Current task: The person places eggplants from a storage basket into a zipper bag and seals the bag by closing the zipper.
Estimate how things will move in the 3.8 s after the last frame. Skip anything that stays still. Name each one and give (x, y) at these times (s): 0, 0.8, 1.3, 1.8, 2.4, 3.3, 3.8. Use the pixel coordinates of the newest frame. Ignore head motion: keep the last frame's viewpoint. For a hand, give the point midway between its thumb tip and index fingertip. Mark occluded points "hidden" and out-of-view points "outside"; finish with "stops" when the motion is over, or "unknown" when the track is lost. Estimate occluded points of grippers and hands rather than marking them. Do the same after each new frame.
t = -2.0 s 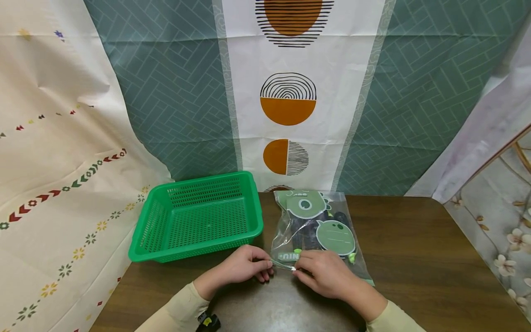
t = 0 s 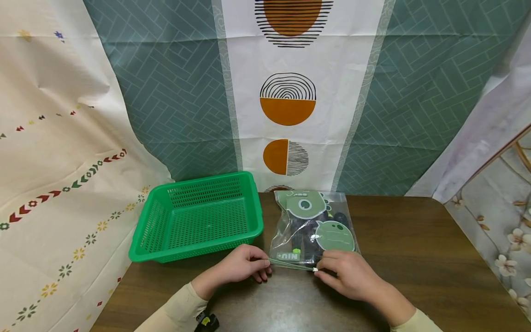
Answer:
right hand: (314, 275) (325, 275) (330, 274) (337, 272) (343, 270) (352, 268) (355, 266)

